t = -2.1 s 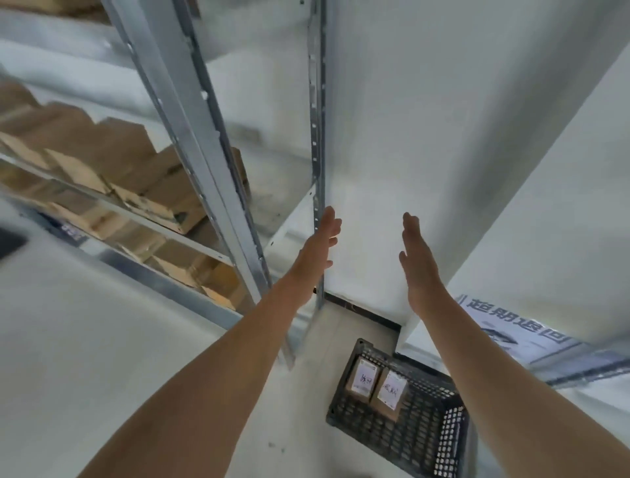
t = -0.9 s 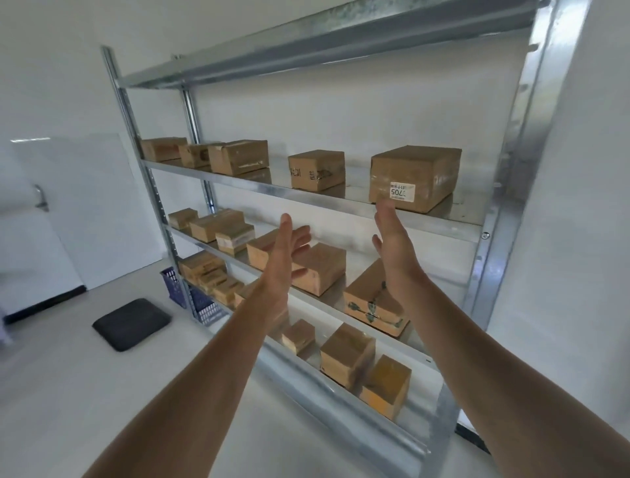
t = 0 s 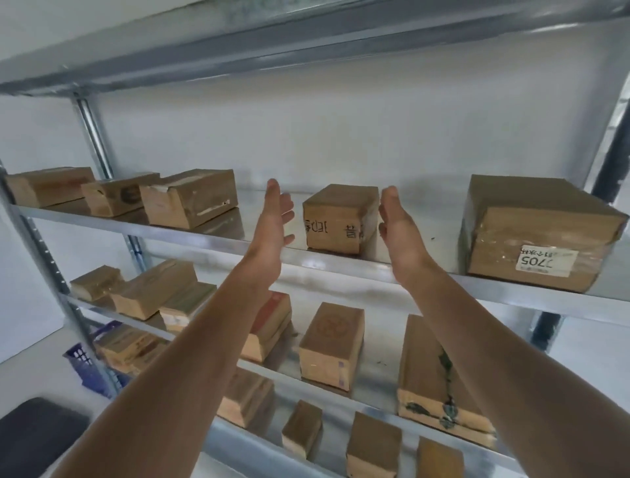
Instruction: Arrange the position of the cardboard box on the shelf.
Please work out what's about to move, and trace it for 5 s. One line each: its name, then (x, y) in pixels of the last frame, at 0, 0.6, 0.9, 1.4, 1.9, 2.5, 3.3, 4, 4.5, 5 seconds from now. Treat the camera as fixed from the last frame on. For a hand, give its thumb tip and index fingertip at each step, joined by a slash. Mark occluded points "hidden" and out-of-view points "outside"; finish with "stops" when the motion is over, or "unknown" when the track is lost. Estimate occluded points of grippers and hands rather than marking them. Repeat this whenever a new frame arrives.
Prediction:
small cardboard box with black characters: (341, 218) (349, 201) (343, 203) (338, 189) (340, 204) (331, 213) stops
large cardboard box with 705 sticker: (539, 233) (539, 233) (539, 233) (539, 233) (539, 233) (539, 233) (530, 230) (534, 195) (552, 165) (547, 190)
left hand: (274, 182)/(291, 196) (308, 159)/(331, 193) (299, 158)/(323, 184) (284, 157)/(313, 183) (287, 164)/(312, 183) (299, 139)/(312, 151) (487, 165)/(477, 204) (468, 149)/(486, 172) (450, 127)/(481, 154) (458, 142)/(484, 164)
right hand: (388, 190)/(372, 195) (398, 163)/(372, 192) (391, 166)/(369, 185) (390, 155)/(363, 179) (378, 170)/(359, 187) (399, 144)/(387, 161) (618, 163)/(567, 214) outside/(584, 181) outside/(603, 156) outside/(583, 164)

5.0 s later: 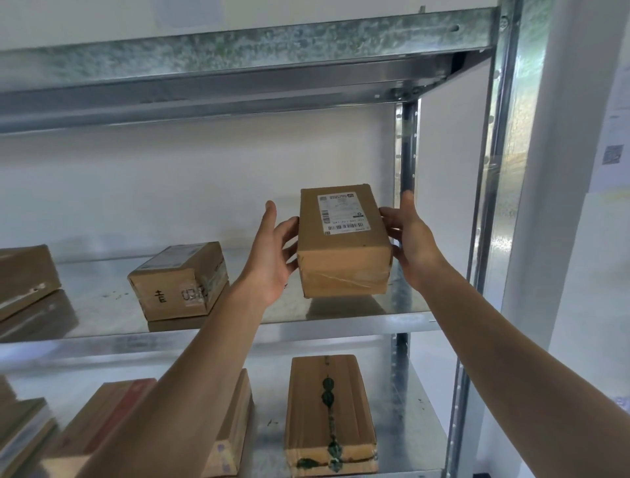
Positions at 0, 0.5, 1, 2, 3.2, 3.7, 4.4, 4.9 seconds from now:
large cardboard box with 705 sticker: (344, 239) (343, 264) (338, 269) hidden hidden hidden hidden hidden
left hand: (274, 203)/(306, 217) (289, 217)/(314, 237) (215, 196)/(231, 200) outside outside outside outside outside
right hand: (406, 194)/(371, 211) (395, 215)/(372, 234) (348, 164)/(337, 169) outside outside outside outside outside

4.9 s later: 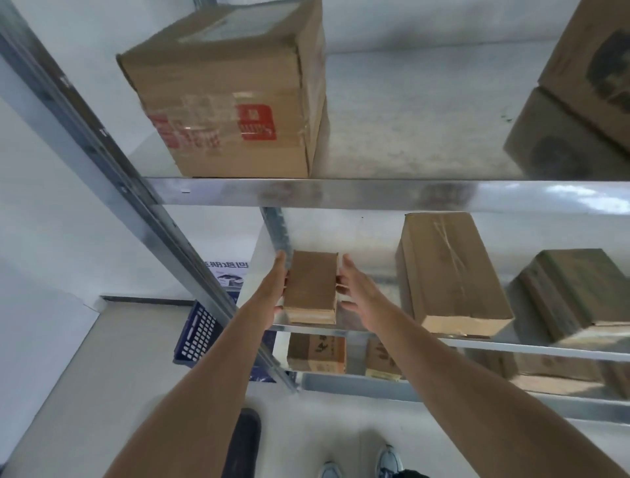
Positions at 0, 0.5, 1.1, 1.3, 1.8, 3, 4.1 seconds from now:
small cardboard box with white and blue barcode label: (312, 287) (309, 270) (309, 272) (312, 278) stops
left hand: (283, 250)/(302, 272) (268, 242)/(292, 260) (266, 247)/(290, 263) (269, 249)/(293, 267) (293, 236)/(306, 246) (427, 224)/(422, 241) (410, 232)/(439, 245)
right hand: (344, 253)/(335, 270) (343, 252)/(329, 265) (350, 256)/(332, 271) (347, 264)/(329, 279) (360, 247)/(354, 257) (531, 236)/(497, 249) (567, 233)/(505, 239)

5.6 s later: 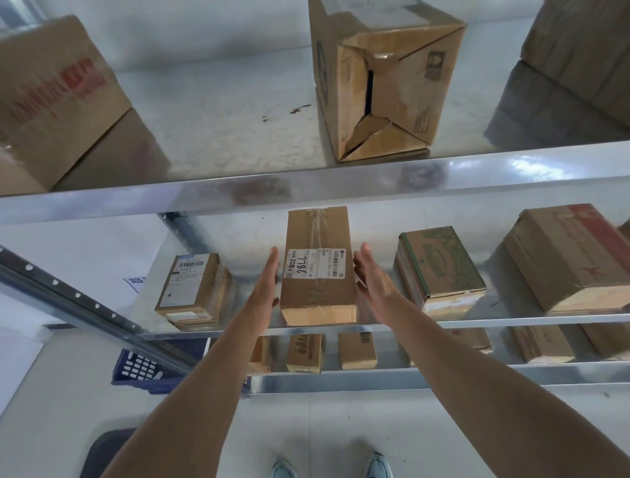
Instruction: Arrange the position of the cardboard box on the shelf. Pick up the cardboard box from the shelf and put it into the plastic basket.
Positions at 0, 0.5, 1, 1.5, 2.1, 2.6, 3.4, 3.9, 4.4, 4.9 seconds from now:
green-printed cardboard box with handwritten note: (440, 270) (440, 270) (440, 270) (441, 261) (452, 257) (455, 257) (487, 241) outside outside outside
left hand: (278, 246)/(298, 259) (378, 221)/(371, 211) (422, 253)/(425, 260) (415, 238)/(422, 261) (432, 242)/(432, 257) (415, 247)/(429, 253) (467, 238)/(459, 238) outside outside outside
right hand: (363, 249)/(341, 255) (451, 211)/(430, 218) (503, 230)/(483, 239) (492, 228)/(468, 251) (520, 234)/(478, 247) (522, 231)/(480, 260) (558, 234)/(515, 242) outside outside outside

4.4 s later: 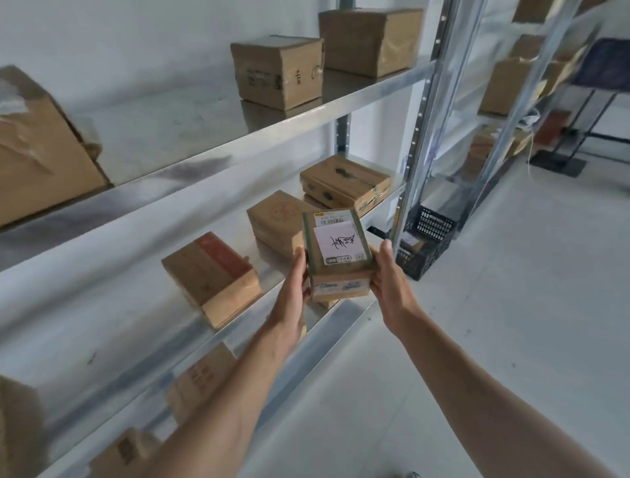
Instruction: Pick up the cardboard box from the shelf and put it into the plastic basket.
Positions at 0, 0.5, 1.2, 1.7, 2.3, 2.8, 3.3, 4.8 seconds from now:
green-printed cardboard box with handwritten note: (338, 252) (446, 232) (479, 185) (491, 171) (468, 173) (448, 193) (430, 221) (425, 222)
left hand: (304, 251)/(330, 250) (448, 207)/(453, 214) (473, 158)/(486, 160) (496, 145)/(509, 146) (468, 152)/(476, 151) (446, 172)/(450, 177) (430, 200)/(428, 216) (421, 211)/(420, 219)
right hand: (385, 242)/(349, 248) (509, 213)/(476, 215) (523, 157)/(501, 162) (532, 141)/(515, 148) (490, 144)/(480, 156) (460, 170)/(457, 177) (439, 203)/(438, 212) (425, 206)/(425, 215)

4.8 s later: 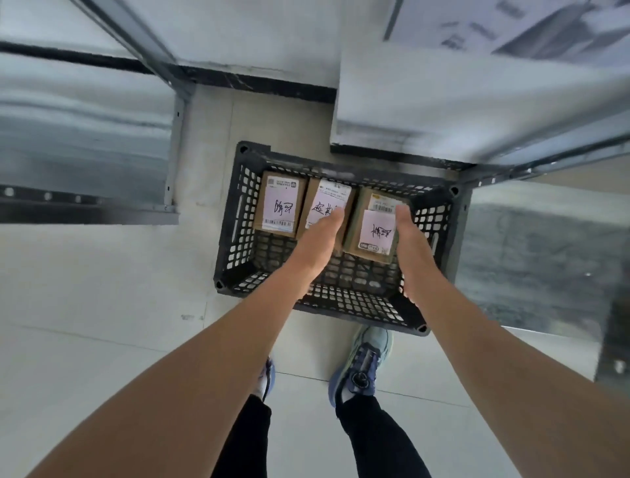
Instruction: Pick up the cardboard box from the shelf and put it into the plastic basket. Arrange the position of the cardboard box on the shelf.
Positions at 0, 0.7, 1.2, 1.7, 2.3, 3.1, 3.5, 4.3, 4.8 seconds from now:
green-printed cardboard box with handwritten note: (377, 227) (370, 249) (370, 249) hidden hidden hidden hidden hidden hidden

